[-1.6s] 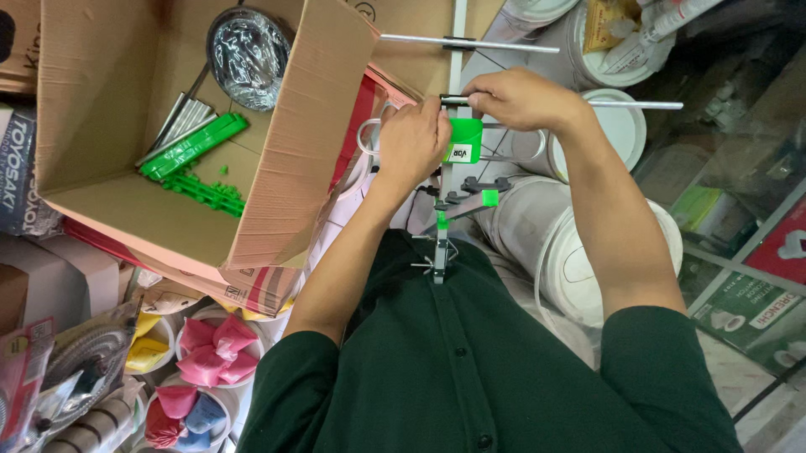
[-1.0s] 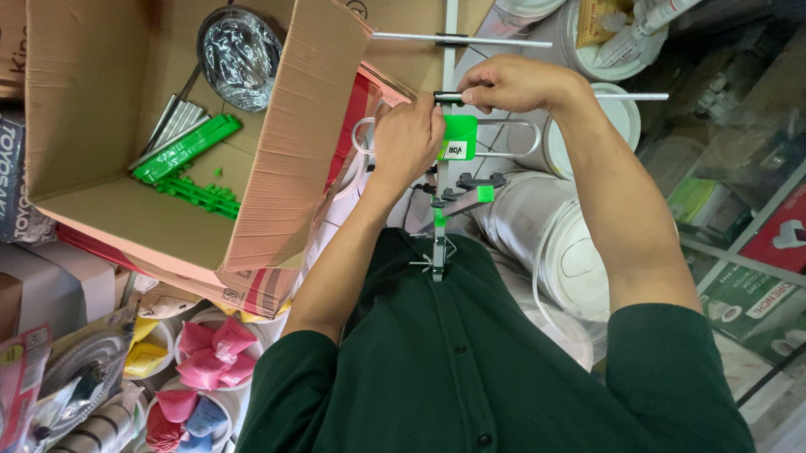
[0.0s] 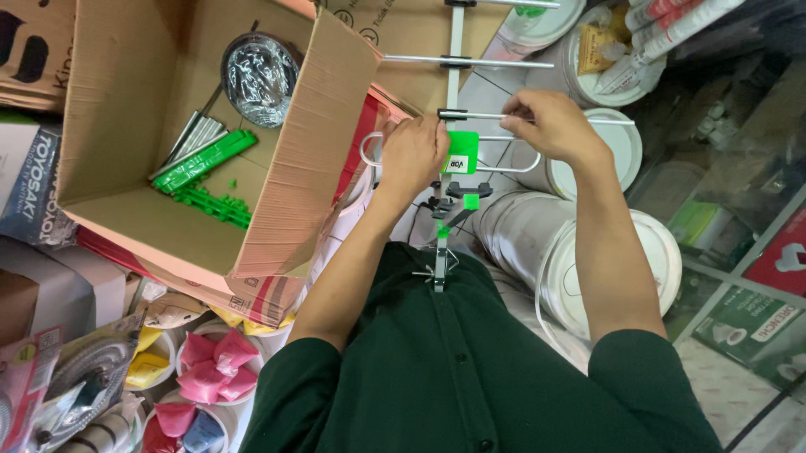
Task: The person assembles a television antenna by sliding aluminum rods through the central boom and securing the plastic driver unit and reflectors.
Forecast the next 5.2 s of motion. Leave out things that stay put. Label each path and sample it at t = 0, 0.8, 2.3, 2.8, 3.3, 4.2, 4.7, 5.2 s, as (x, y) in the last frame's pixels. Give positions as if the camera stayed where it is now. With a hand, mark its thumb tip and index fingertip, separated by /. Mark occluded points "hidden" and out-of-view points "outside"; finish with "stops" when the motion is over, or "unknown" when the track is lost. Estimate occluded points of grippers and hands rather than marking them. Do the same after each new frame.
aluminum rod: (536, 118) (531, 118) (499, 115) (468, 113) (463, 113) (463, 112) (451, 107) (453, 108)
left hand: (444, 124)/(434, 131) (444, 126)/(435, 134) (451, 130)/(431, 131) (451, 129)/(432, 135) (453, 129)/(435, 135) (456, 130)/(437, 123) (463, 137)/(441, 124) (463, 137)/(440, 126)
right hand: (502, 124)/(508, 114) (497, 118)/(499, 118) (505, 112)/(515, 116) (471, 110)/(481, 117) (481, 115)/(484, 114) (490, 127)/(497, 110) (509, 114)/(516, 101) (507, 122)/(534, 92)

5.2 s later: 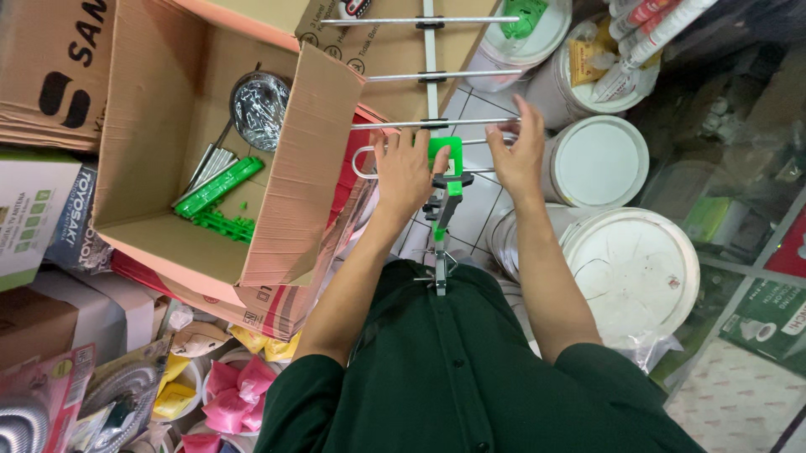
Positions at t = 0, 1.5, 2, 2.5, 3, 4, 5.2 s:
TV antenna with green driver unit: (438, 156) (436, 158) (437, 158) (437, 157) (432, 155) (440, 136) (434, 148)
left hand: (447, 150)/(425, 140) (445, 156)/(424, 144) (445, 156)/(424, 144) (443, 163)/(419, 134) (425, 229)/(414, 206) (434, 216)/(420, 183) (358, 269)/(355, 257)
right hand: (492, 131)/(515, 101) (500, 130)/(513, 110) (500, 130)/(511, 110) (535, 136)/(536, 119) (459, 216)/(447, 194) (460, 197)/(454, 174) (388, 277)/(381, 275)

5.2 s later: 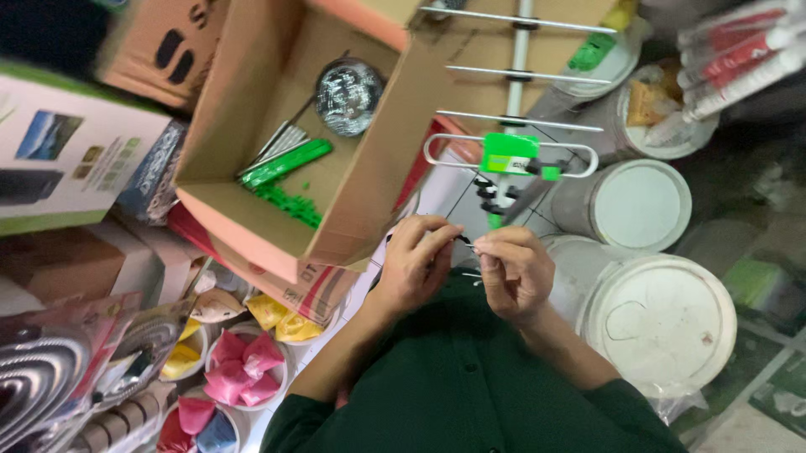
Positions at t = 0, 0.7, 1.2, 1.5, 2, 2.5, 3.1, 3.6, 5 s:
small green end cap: hidden hidden hidden hidden hidden hidden (215, 213) (397, 257) (615, 134)
left hand: (449, 243)/(456, 227) (174, 195)/(176, 179) (186, 183)/(189, 173) (185, 182)/(189, 174) (188, 181)/(192, 174) (192, 182)/(195, 176) (212, 227)/(207, 212) (386, 255)/(385, 248) (553, 130)/(550, 118)
right hand: (486, 252)/(486, 246) (221, 206)/(199, 192) (257, 186)/(268, 183) (262, 187)/(273, 185) (245, 189)/(257, 189) (254, 192)/(267, 189) (227, 225)/(220, 208) (401, 261)/(409, 254) (625, 135)/(622, 131)

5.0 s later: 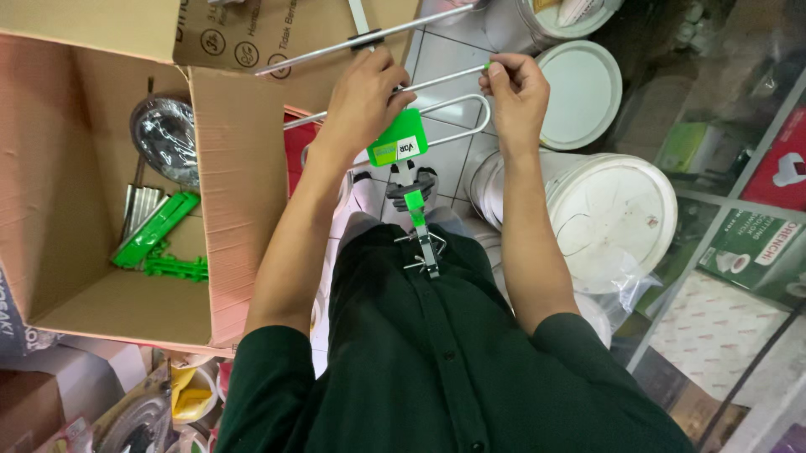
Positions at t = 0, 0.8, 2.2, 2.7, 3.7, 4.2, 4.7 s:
TV antenna with green driver unit: (395, 136) (396, 139) (401, 137) (419, 122) stops
aluminum rod: (388, 94) (387, 97) (390, 98) (395, 89) (403, 86) stops
small green end cap: (486, 67) (486, 68) (483, 70) (503, 54) stops
small green end cap: hidden hidden hidden (275, 132) (292, 122) stops
left hand: (411, 95)/(402, 84) (411, 96)/(403, 88) (382, 87)/(374, 73) (284, 132)/(268, 114) (280, 130)/(285, 127) stops
right hand: (495, 65)/(493, 60) (488, 78)/(488, 63) (475, 72)/(472, 68) (495, 53)/(494, 52) stops

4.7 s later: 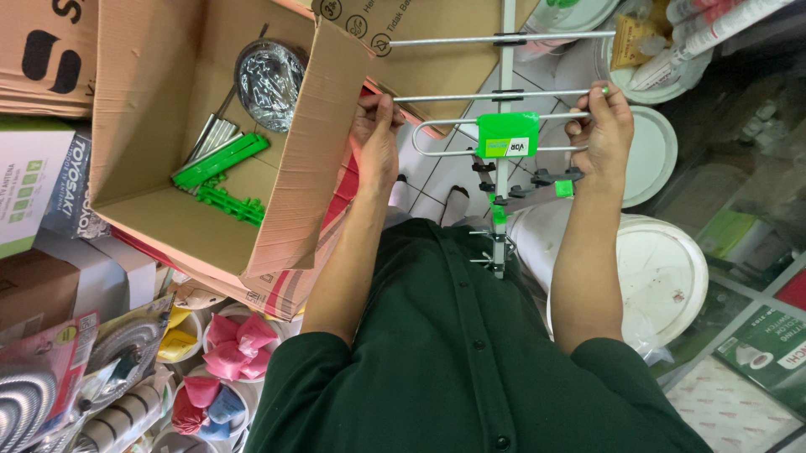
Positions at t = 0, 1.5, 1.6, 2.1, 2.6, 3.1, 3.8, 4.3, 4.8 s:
small green end cap: (604, 91) (607, 84) (607, 85) (606, 88) (602, 93) (601, 97) (602, 105) stops
small green end cap: (392, 99) (398, 104) (400, 104) (402, 100) (397, 107) (399, 108) (398, 113) (409, 107) (403, 107)
left hand: (385, 101)/(385, 101) (387, 103)/(417, 99) (389, 102)/(417, 99) (388, 98)/(421, 91) (380, 113)/(413, 99) (383, 120)/(413, 101) (405, 105)/(424, 107) (398, 106)/(414, 97) (391, 104)/(418, 100)
right hand: (598, 88)/(596, 88) (600, 83)/(595, 83) (601, 83)/(596, 83) (612, 87)/(590, 83) (607, 91)/(584, 85) (605, 96)/(584, 89) (607, 101)/(586, 102) (609, 103)/(585, 101) (616, 105)/(588, 100)

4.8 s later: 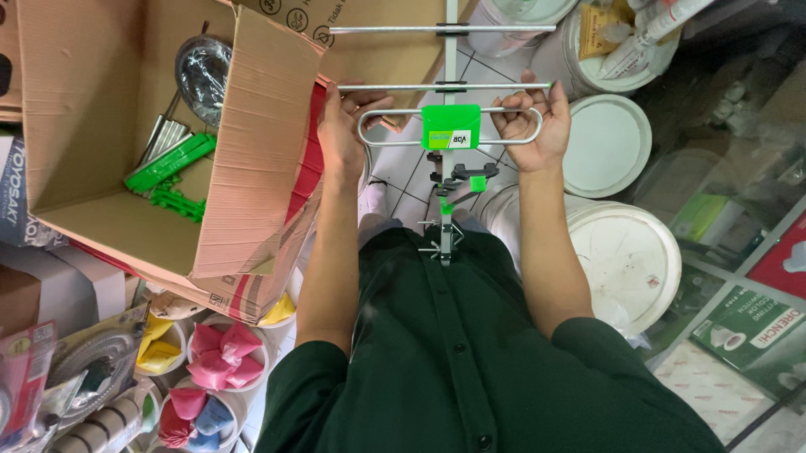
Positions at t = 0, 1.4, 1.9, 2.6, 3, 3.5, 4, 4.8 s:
TV antenna with green driver unit: (451, 127) (445, 110) (437, 117) (437, 117) (437, 117) (437, 117) (448, 106) (445, 113)
aluminum rod: (446, 87) (437, 73) stops
small green end cap: (338, 88) (331, 63) stops
left hand: (328, 86)/(359, 82) (349, 99)/(341, 84) (340, 164)/(344, 157) (373, 181)/(370, 156) (338, 226)/(340, 207) (345, 190)/(338, 162) (371, 121)/(354, 103) (362, 119)/(369, 111)
right hand: (559, 83)/(530, 78) (558, 87)/(528, 77) (586, 129)/(546, 114) (542, 156)/(546, 137) (505, 194)/(511, 177) (532, 157)/(541, 142) (533, 103)/(526, 88) (549, 17)/(543, 5)

